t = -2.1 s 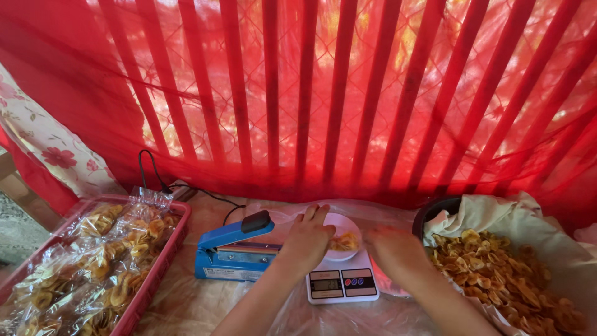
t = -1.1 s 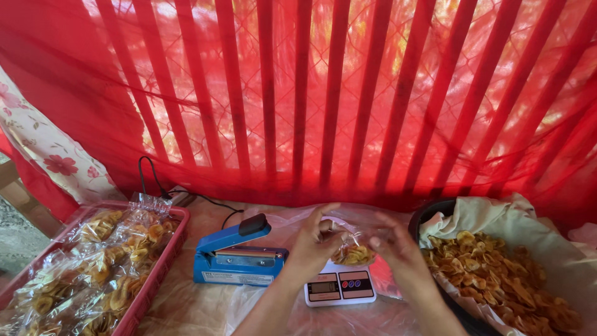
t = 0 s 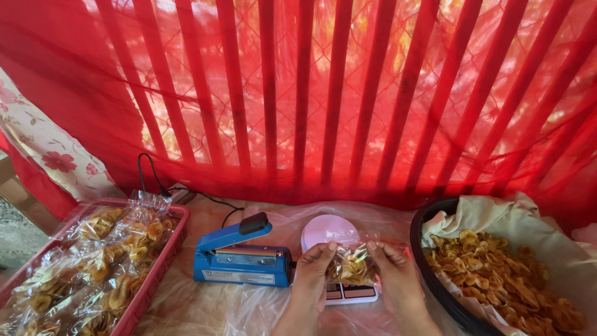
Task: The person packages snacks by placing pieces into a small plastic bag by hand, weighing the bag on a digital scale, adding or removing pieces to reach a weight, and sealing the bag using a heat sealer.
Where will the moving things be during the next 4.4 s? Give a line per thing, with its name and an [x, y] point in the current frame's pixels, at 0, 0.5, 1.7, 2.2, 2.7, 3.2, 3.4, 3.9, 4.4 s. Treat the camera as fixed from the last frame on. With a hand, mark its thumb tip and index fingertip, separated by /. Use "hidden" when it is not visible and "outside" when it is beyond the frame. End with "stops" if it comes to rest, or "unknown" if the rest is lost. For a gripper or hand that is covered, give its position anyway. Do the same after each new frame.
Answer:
clear plastic bag of chips: [353, 264] [343, 268] [260, 251] [246, 249] [245, 246] [253, 247] [254, 246] [250, 233] [249, 232]
left hand: [332, 244]/[340, 248] [323, 240]/[323, 246] [240, 276]/[242, 267] [241, 269]/[237, 258] [233, 263]/[229, 258] [244, 260]/[233, 254] stops
right hand: [372, 246]/[365, 248] [362, 245]/[349, 244] [258, 238]/[253, 223] [264, 266]/[244, 259] [270, 268]/[251, 258] [292, 225]/[283, 218] [267, 230]/[262, 207] [276, 250]/[267, 234] [275, 251]/[266, 237]

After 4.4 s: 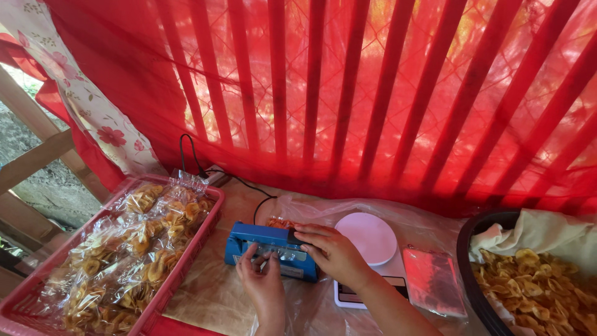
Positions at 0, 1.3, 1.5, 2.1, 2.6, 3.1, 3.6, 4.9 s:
clear plastic bag of chips: [279, 225] [279, 225] [279, 225] [274, 241] [279, 227] [279, 224] [279, 227] [289, 241]
left hand: [275, 255]/[259, 246] [283, 254]/[271, 250] [282, 254]/[271, 250] [283, 248]/[268, 244] [283, 248]/[268, 247] [262, 252]/[262, 253] [273, 250]/[280, 256] [282, 244]/[290, 252]
right hand: [303, 249]/[296, 233] [306, 247]/[297, 232] [308, 252]/[294, 234] [293, 232]/[279, 222] [305, 249]/[289, 234] [305, 248]/[293, 234] [305, 252]/[292, 238] [308, 249]/[305, 204]

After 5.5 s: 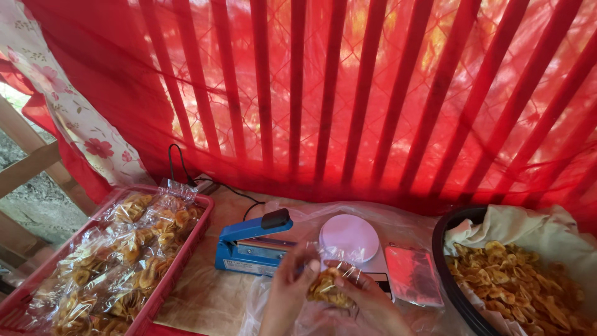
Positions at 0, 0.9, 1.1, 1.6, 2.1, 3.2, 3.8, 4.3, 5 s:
clear plastic bag of chips: [332, 283] [284, 261] [186, 212] [157, 239] stops
clear plastic bag for chips: hidden hidden hidden hidden [409, 267] [432, 281] [417, 278] [412, 281] [379, 284]
left hand: [313, 262]/[308, 246] [267, 256]/[273, 248] [165, 205]/[168, 200] [369, 304]/[373, 277] [405, 279]/[404, 278] [388, 265]/[395, 258] [386, 269]/[383, 288] [382, 277]/[385, 286] [382, 273]/[370, 289]
right hand: [339, 279]/[329, 266] [354, 298]/[339, 279] [366, 304]/[354, 290] [436, 317]/[427, 300] [414, 304]/[413, 283] [480, 276]/[467, 269] [452, 278]/[442, 268] [447, 274]/[438, 265] [378, 291]/[386, 277]

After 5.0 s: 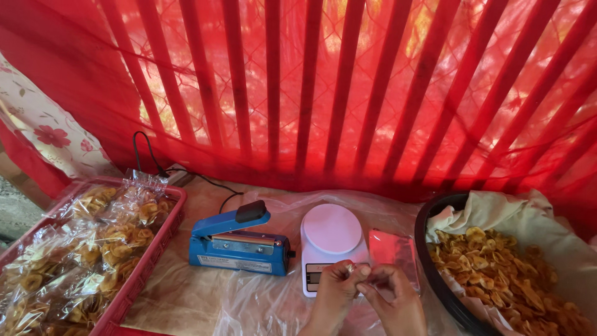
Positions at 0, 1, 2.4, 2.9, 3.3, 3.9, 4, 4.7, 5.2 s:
clear plastic bag for chips: [365, 280] [364, 233] [365, 234] [361, 225] [357, 224] [368, 230] [375, 235] [375, 245] [375, 240]
handful of banana chips: hidden hidden hidden hidden [490, 276] [456, 240] [423, 232] [385, 233] [378, 233]
left hand: [367, 269]/[355, 285] [358, 230]/[367, 223] [360, 243]/[371, 230] [352, 235]/[365, 221] [353, 231]/[356, 216] [361, 238]/[369, 219] [369, 242]/[376, 222] [373, 249]/[376, 220] [370, 243]/[371, 222]
right hand: [363, 287]/[371, 273] [478, 258]/[486, 252] [479, 290]/[471, 271] [489, 288]/[479, 266] [491, 289]/[480, 268] [465, 246]/[458, 228] [433, 239]/[424, 220] [388, 245]/[380, 224] [380, 240]/[381, 217]

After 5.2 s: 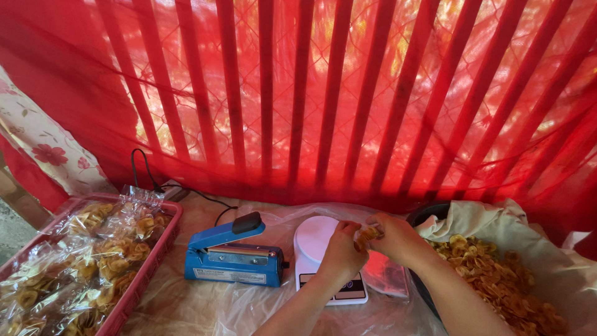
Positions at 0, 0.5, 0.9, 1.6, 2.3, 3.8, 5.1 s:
clear plastic bag for chips: [364, 243] [364, 238] [343, 231] [347, 233] [355, 238] [348, 245] [345, 248]
handful of banana chips: hidden hidden hidden [495, 273] [466, 248] hidden hidden
handful of banana chips: hidden hidden hidden hidden hidden [483, 276] [422, 222]
left hand: [359, 246]/[360, 226] [360, 245]/[360, 222] [340, 232]/[338, 206] [344, 239]/[341, 214] [358, 239]/[353, 217] [354, 239]/[346, 215] [352, 242]/[347, 220]
right hand: [368, 243]/[369, 221] [386, 229]/[383, 218] [477, 266]/[491, 277] [489, 284]/[485, 268] [465, 242]/[458, 229] [478, 283]/[478, 269] [427, 220]/[422, 216]

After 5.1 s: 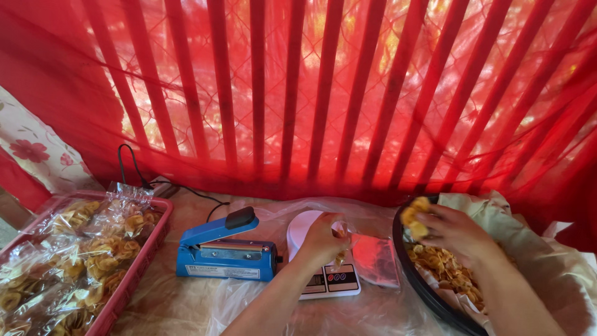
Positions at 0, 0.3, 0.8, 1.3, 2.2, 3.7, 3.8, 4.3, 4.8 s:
clear plastic bag for chips: [340, 245] [345, 246] [346, 244] [343, 240] [333, 228] [330, 228] [332, 228] [334, 227] [353, 248]
handful of banana chips: [416, 217] [355, 225] [352, 223] hidden hidden hidden hidden hidden hidden
handful of banana chips: hidden hidden hidden hidden hidden hidden [479, 264] [464, 251] [385, 228]
left hand: [348, 239]/[343, 217] [349, 244]/[346, 218] [350, 242]/[345, 217] [344, 235]/[351, 218] [322, 238]/[325, 236] [326, 247]/[335, 238] [325, 245]/[333, 236] [325, 238]/[331, 228] [354, 233]/[360, 228]
right hand: [421, 216]/[416, 211] [356, 223]/[354, 216] [358, 210]/[356, 200] [360, 226]/[355, 222] [354, 251]/[339, 238] [470, 281]/[465, 268] [474, 271]/[470, 262] [459, 256]/[458, 246] [387, 232]/[383, 218]

